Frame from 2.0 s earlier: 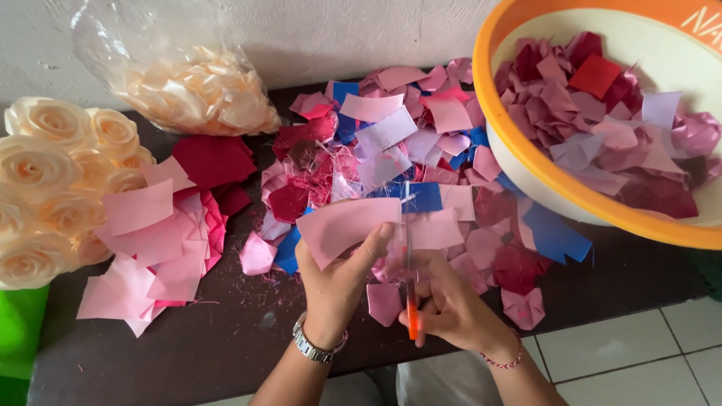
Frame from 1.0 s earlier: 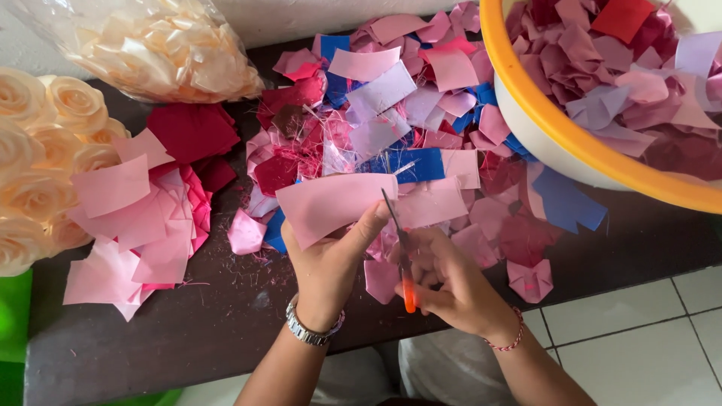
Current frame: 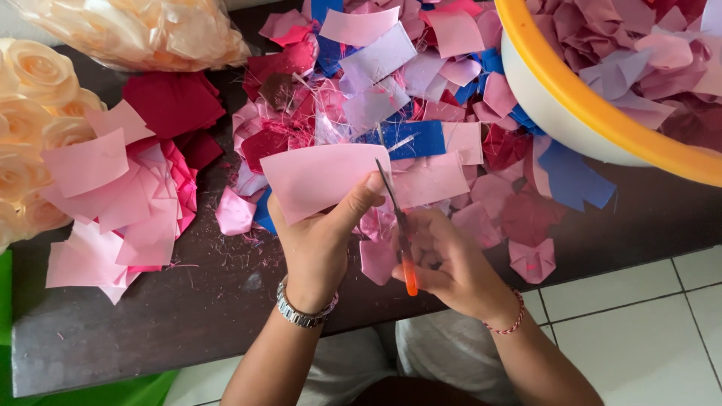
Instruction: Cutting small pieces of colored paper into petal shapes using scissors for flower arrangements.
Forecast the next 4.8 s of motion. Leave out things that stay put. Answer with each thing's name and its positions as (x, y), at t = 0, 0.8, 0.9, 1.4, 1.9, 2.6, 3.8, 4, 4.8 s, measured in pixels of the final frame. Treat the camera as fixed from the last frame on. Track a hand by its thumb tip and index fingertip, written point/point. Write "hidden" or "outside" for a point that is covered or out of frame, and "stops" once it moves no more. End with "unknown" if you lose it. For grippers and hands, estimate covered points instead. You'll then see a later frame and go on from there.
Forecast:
left hand: (377, 176)/(366, 184) (372, 176)/(356, 179) (370, 176)/(355, 177) (366, 173)/(348, 178) (366, 172)/(346, 176) (366, 173)/(347, 176) (377, 181)/(358, 184) (380, 179)/(359, 183) (373, 179)/(370, 184)
right hand: (393, 272)/(394, 230) (390, 281)/(397, 226) (390, 283)/(397, 230) (394, 273)/(399, 239) (397, 268)/(399, 240) (393, 273)/(398, 243) (397, 264)/(400, 237) (395, 264)/(399, 236) (392, 255)/(395, 233)

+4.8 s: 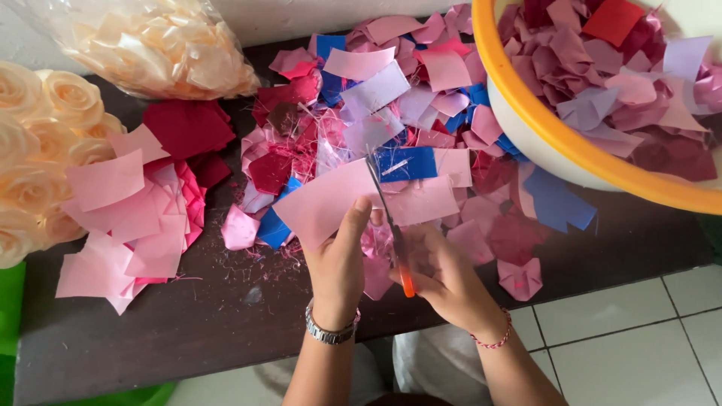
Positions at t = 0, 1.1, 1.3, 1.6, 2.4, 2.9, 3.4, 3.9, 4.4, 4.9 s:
orange-handled scissors: (394, 228) (384, 238) stops
light pink ribbon rectangle: (327, 202) (313, 214) (314, 211) (316, 211) (314, 217) (318, 216) (319, 215) (319, 217) (326, 221) (326, 219)
left hand: (368, 196)/(365, 201) (351, 204)/(345, 199) (349, 204)/(346, 201) (351, 205)/(350, 203) (351, 206)/(353, 216) (355, 208)/(353, 202) (355, 207)/(351, 200) (356, 210)/(355, 209) (363, 212)/(361, 212) (363, 212)/(361, 204)
right hand: (385, 268)/(389, 247) (385, 284)/(386, 255) (387, 282)/(387, 257) stops

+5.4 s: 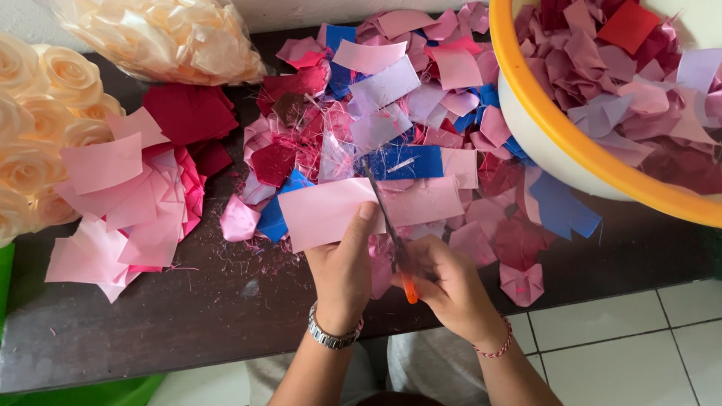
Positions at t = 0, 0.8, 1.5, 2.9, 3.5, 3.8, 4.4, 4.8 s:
orange-handled scissors: (393, 233) (420, 241) (397, 244) (389, 243) stops
light pink ribbon rectangle: (329, 212) (325, 216) (313, 212) (306, 218) (304, 216) (307, 217) stops
left hand: (366, 207)/(362, 196) (355, 203)/(357, 191) (352, 199)/(369, 214) (352, 207)/(346, 204) (343, 206)/(340, 198) (347, 200)/(348, 197) (350, 200)/(350, 195) (351, 200)/(359, 213)
right hand: (394, 279)/(400, 263) (403, 289)/(409, 244) (389, 291)/(398, 255) (388, 292)/(396, 257) (389, 286)/(398, 255) (389, 288)/(396, 252) (390, 283)/(398, 253) (392, 284)/(401, 257)

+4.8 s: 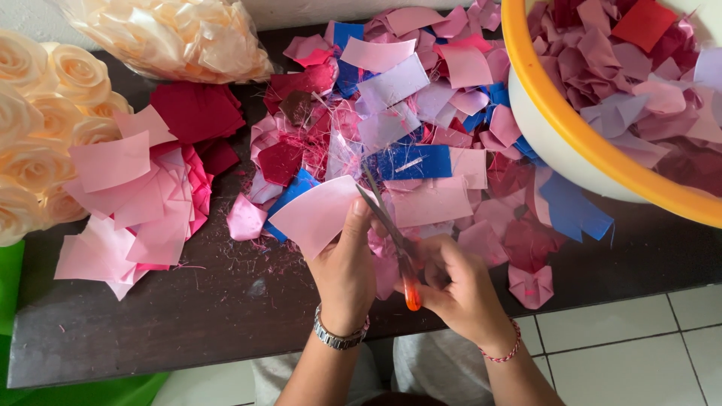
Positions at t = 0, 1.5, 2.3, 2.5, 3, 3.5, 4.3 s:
left hand: (359, 200)/(368, 214) (353, 202)/(362, 208) (364, 206)/(337, 184) (363, 206)/(348, 191) (362, 205)/(353, 189) (360, 204)/(352, 191) (359, 204)/(347, 190)

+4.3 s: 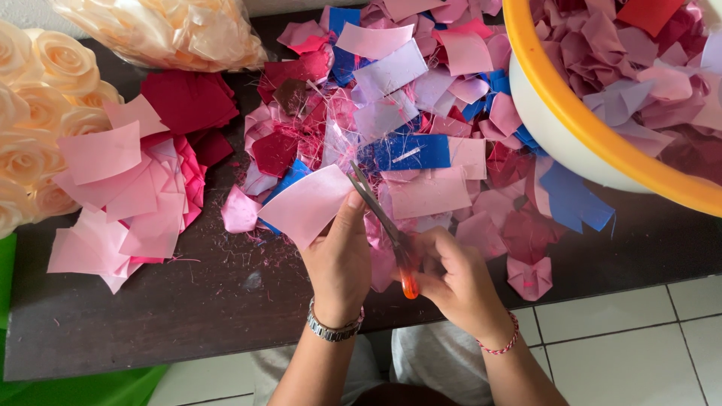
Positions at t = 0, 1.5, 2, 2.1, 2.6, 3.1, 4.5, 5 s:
orange-handled scissors: (393, 231) (413, 225) (418, 224) (422, 221) (433, 217) (460, 207) (461, 213) (553, 211)
light pink ribbon rectangle: (308, 205) (315, 198) (333, 192) (334, 195) (401, 241) (397, 230) (89, 164) (107, 187)
left hand: (355, 196)/(342, 181) (351, 193)/(362, 204) (364, 183)/(356, 170) (374, 186)/(360, 173) (393, 205)/(395, 218) (377, 202)/(385, 214) (167, 195)/(163, 199) (406, 216)/(405, 207)
right hand: (398, 272)/(407, 259) (398, 274)/(408, 234) (394, 269)/(411, 248) (397, 267)/(415, 247) (410, 260)/(425, 247) (429, 258)/(437, 245) (426, 262)/(435, 239) (498, 251)/(497, 239)

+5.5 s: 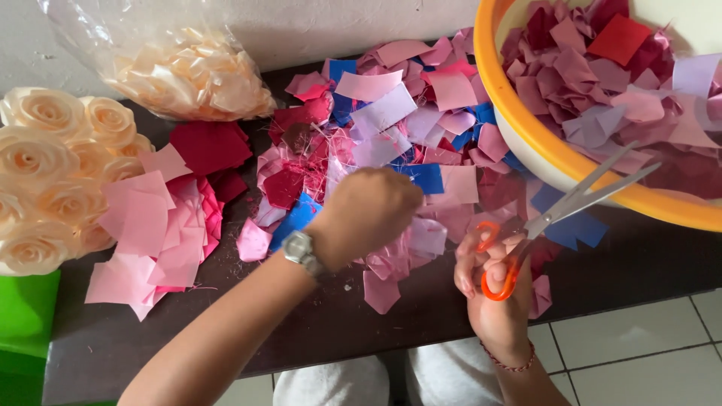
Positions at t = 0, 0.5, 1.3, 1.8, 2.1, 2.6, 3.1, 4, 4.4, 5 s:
orange-handled scissors: (538, 227) (534, 225) (514, 221) (496, 221) (482, 232) (436, 254) (429, 249) (415, 251) stops
light pink ribbon rectangle: (403, 184) (378, 147) (325, 119) (353, 164) (368, 203) (359, 213) (367, 185) (345, 208) stops
left hand: (405, 195)/(400, 216) (361, 142)/(386, 139) (326, 126)/(332, 119) (342, 174)/(351, 183) (355, 213)/(382, 210) (376, 223)/(375, 200) (391, 197)/(386, 175) (367, 216)/(369, 203) (378, 217)/(377, 213) (376, 219)/(365, 205)
right hand: (490, 265)/(486, 250) (488, 263)/(485, 252) (469, 266)/(467, 253) (465, 270)/(456, 252) (452, 284)/(447, 256) (413, 298)/(423, 262) (406, 293)/(420, 262) (402, 297)/(416, 264) stops

